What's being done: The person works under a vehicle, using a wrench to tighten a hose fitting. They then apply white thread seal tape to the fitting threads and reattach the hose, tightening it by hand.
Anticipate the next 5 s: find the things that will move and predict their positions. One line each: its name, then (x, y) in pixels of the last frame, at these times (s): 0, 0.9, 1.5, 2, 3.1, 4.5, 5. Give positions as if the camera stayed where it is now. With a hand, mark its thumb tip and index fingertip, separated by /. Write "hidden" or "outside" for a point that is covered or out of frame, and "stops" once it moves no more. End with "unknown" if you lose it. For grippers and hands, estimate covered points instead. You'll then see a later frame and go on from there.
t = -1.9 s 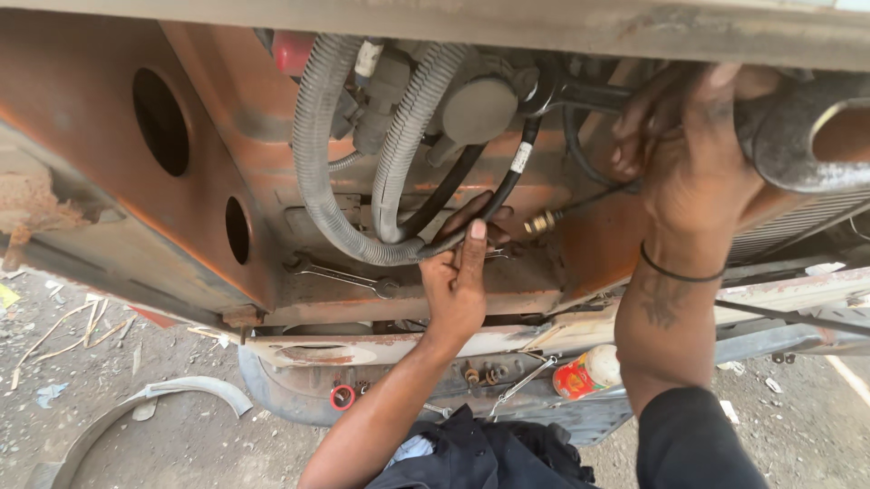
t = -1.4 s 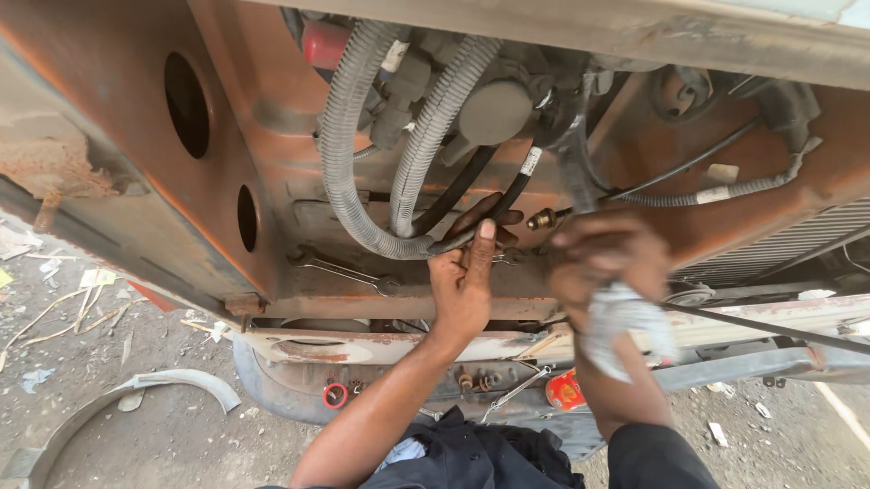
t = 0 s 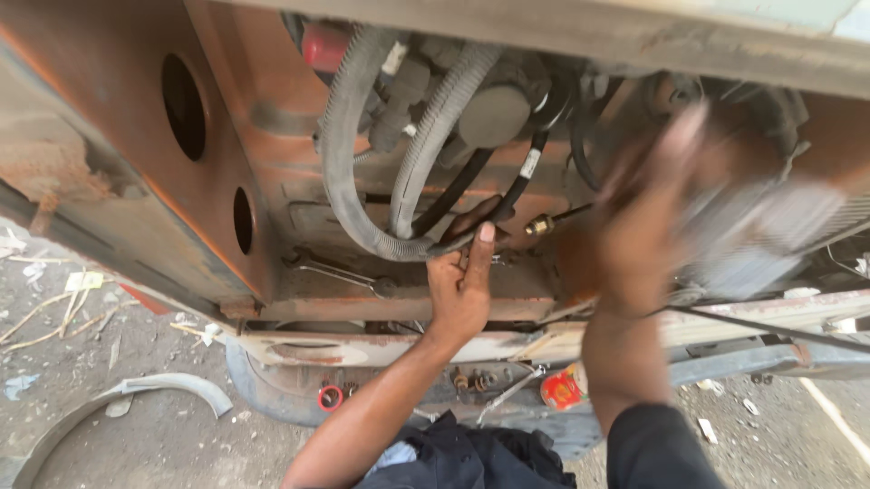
large steel open-end wrench: (666, 197) (678, 157) (668, 195) (540, 215) (671, 169) (586, 225) (661, 199)
left hand: (489, 232)/(495, 208) (491, 238)/(499, 225) (488, 233)/(500, 219) (490, 233)/(494, 209) (486, 237)/(493, 216) (493, 237)/(503, 220) (490, 240)/(493, 215)
right hand: (693, 125)/(647, 132) (695, 104)/(652, 132) (756, 204)/(682, 219) (580, 217)/(584, 199) (739, 182)/(742, 132) (608, 277)/(603, 257) (672, 149)/(630, 176)

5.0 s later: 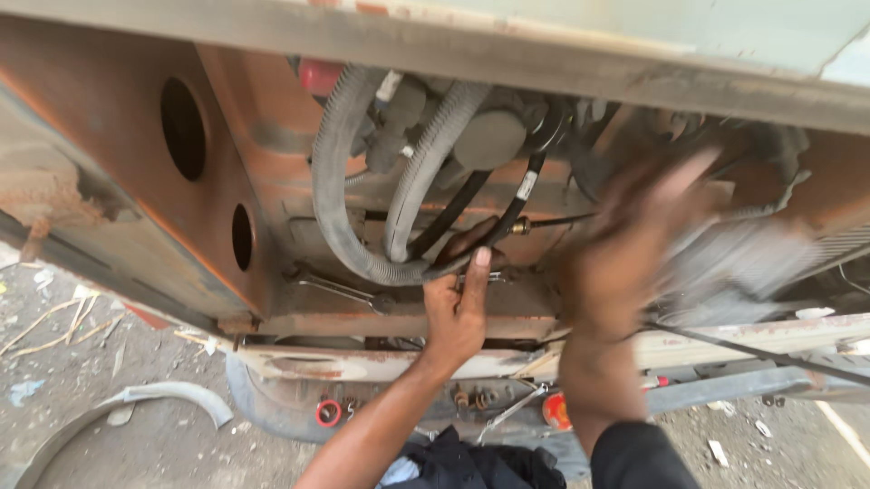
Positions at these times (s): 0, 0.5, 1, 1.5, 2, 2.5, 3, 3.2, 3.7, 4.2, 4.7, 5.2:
large steel open-end wrench: (659, 217) (689, 183) (534, 245) (684, 180) (674, 246) (564, 235) (731, 174) (723, 200) (567, 236) (699, 209) (554, 229) (696, 165)
left hand: (487, 253)/(491, 228) (488, 256)/(495, 233) (486, 264)/(495, 244) (476, 433)/(486, 412) (496, 285)/(517, 241) (501, 292)/(517, 252) (495, 289)/(515, 247) (496, 289)/(514, 244) (494, 294)/(511, 250) (492, 289)/(509, 242) (492, 290)/(508, 245) (493, 282)/(509, 237)
right hand: (670, 168)/(628, 193) (790, 183)/(741, 140) (514, 272)/(519, 272) (770, 181)/(763, 123) (704, 345)/(638, 301) (579, 224)/(591, 209) (791, 175)/(745, 141) (764, 225)/(712, 203) (564, 274)/(545, 267) (733, 241)/(672, 230) (544, 261)/(540, 263) (731, 116)/(691, 139)

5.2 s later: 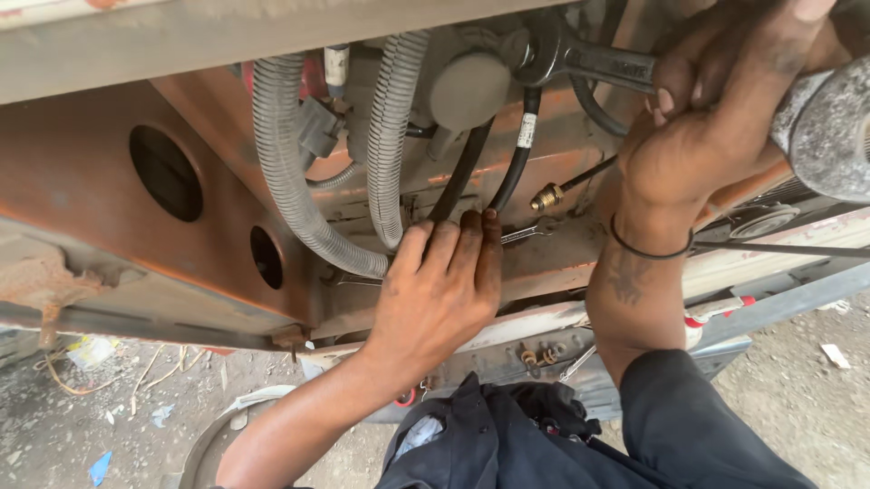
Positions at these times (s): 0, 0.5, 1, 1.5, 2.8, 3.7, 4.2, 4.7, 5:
large steel open-end wrench: (673, 79) (577, 177) (669, 47) (553, 199) (661, 141) (638, 151) (673, 63) (548, 191) (684, 108)
right hand: (699, 8)/(662, 49) (600, 251)/(577, 233) (720, 14)/(705, 8) (559, 209)/(539, 218) (565, 128)/(552, 130) (598, 128)/(586, 103) (764, 7)/outside (541, 236)/(542, 243) (649, 89)/(681, 76)

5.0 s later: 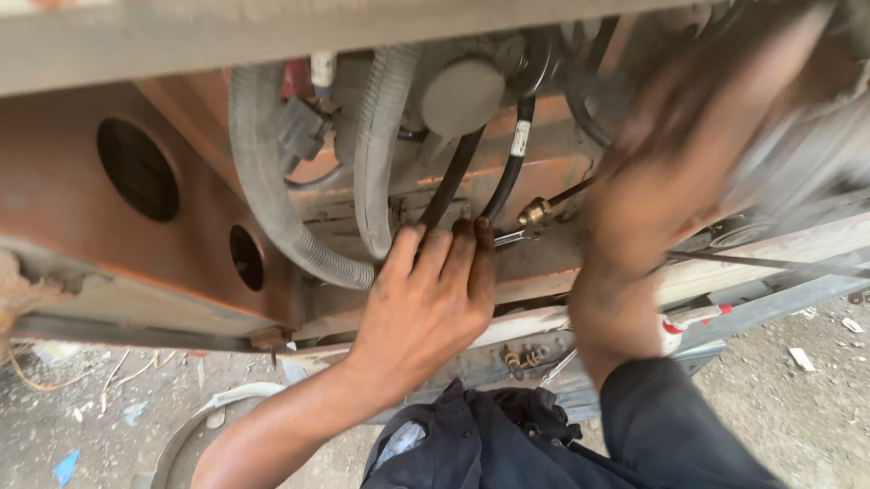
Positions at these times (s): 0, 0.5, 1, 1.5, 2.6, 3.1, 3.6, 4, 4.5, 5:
large steel open-end wrench: (687, 122) (569, 202) (680, 82) (541, 208) (582, 183) (604, 175) (664, 61) (558, 199) (526, 187) (718, 111)
left hand: (464, 278)/(471, 225) (468, 278)/(469, 232) (461, 280)/(469, 231) (469, 281)/(468, 235) (466, 274)/(466, 236) (469, 273)/(468, 231) (468, 275)/(471, 228) (469, 272)/(469, 232) (471, 277)/(468, 252) (469, 275)/(471, 228)
right hand: (652, 101)/(684, 88) (618, 181)/(625, 202) (754, 69)/(730, 57) (517, 259)/(527, 257) (569, 159)/(604, 119) (651, 202)/(669, 165) (636, 83)/(632, 94) (556, 222)/(553, 245) (515, 225)/(518, 227) (738, 29)/(699, 29)

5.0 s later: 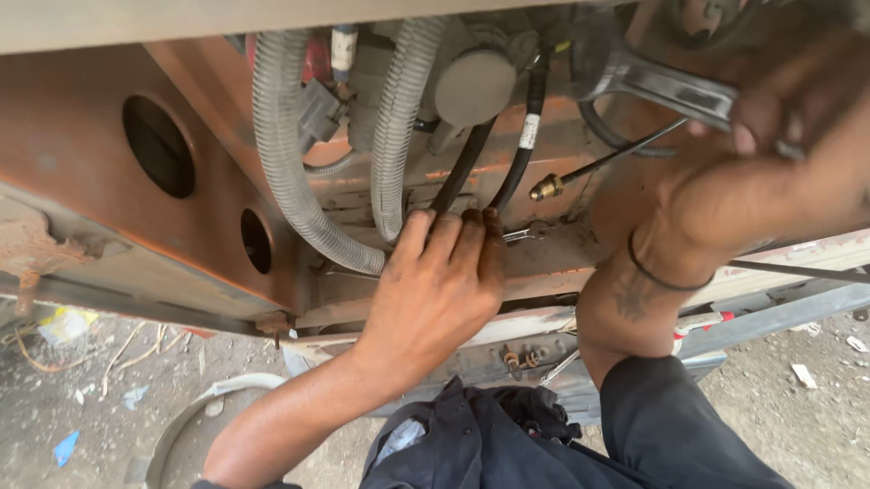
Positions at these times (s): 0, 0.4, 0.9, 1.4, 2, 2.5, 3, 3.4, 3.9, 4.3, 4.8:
large steel open-end wrench: (727, 109) (526, 189) (710, 141) (513, 188) (681, 70) (533, 185) (651, 116) (556, 192) (521, 174) (528, 182) (518, 372)
left hand: (475, 262)/(480, 216) (481, 263)/(478, 223) (473, 260)/(480, 210) (483, 262)/(473, 235) (466, 254)/(472, 207) (471, 268)/(474, 237) (466, 266)/(477, 216) (470, 269)/(475, 228) (470, 263)/(471, 229) (472, 273)/(473, 239) (466, 333)/(467, 301)
right hand: (750, 28)/(711, 28) (523, 229)/(520, 227) (674, 105)/(645, 134) (501, 214)/(510, 220) (723, 36)/(686, 63) (530, 205)/(527, 214) (743, 66)/(658, 99) (584, 235)/(559, 237) (515, 212)/(516, 214) (546, 211)/(524, 219) (557, 457)/(541, 404)

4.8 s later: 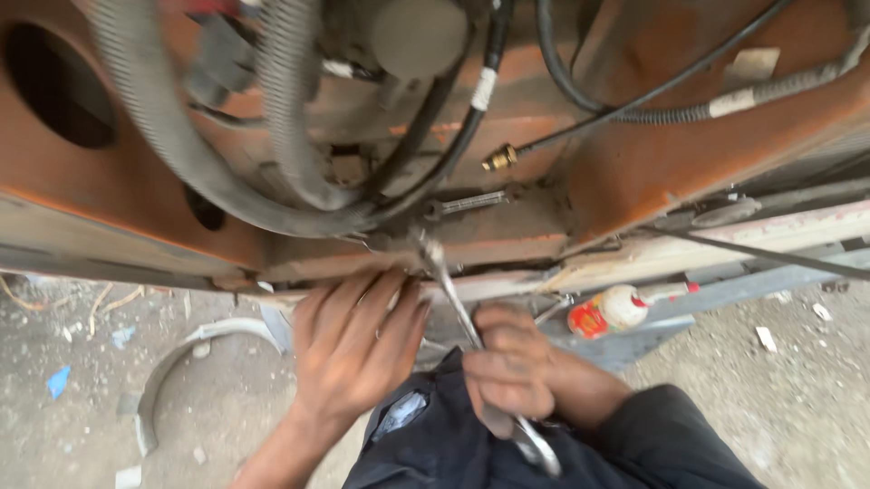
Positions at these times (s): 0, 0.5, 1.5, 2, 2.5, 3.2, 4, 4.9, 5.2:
large steel open-end wrench: (478, 350) (475, 327) (468, 204) stops
red spool of white thread seal tape: (351, 374) (351, 374) (351, 374) (351, 374) (357, 338) (362, 315) (476, 341) (507, 341) (502, 334)
thin black hose with brass fitting: (598, 120) (598, 120) (583, 126) (545, 194) hidden hidden (543, 135) hidden hidden
left hand: (419, 315)/(418, 282) (463, 361)/(448, 326) (498, 209)/(463, 162) (526, 249)/(517, 224) (424, 300)/(418, 276) (371, 318)/(352, 302) (466, 368)/(469, 339) (486, 342)/(488, 330) (468, 328)/(475, 325)
right hand: (506, 441)/(495, 385) (484, 312)/(473, 328) (524, 369)/(524, 360) (507, 367)/(509, 357) (481, 349)/(482, 338) (433, 360)/(436, 349) (470, 362)/(470, 336) (503, 370)/(508, 348) (495, 358)/(506, 341)

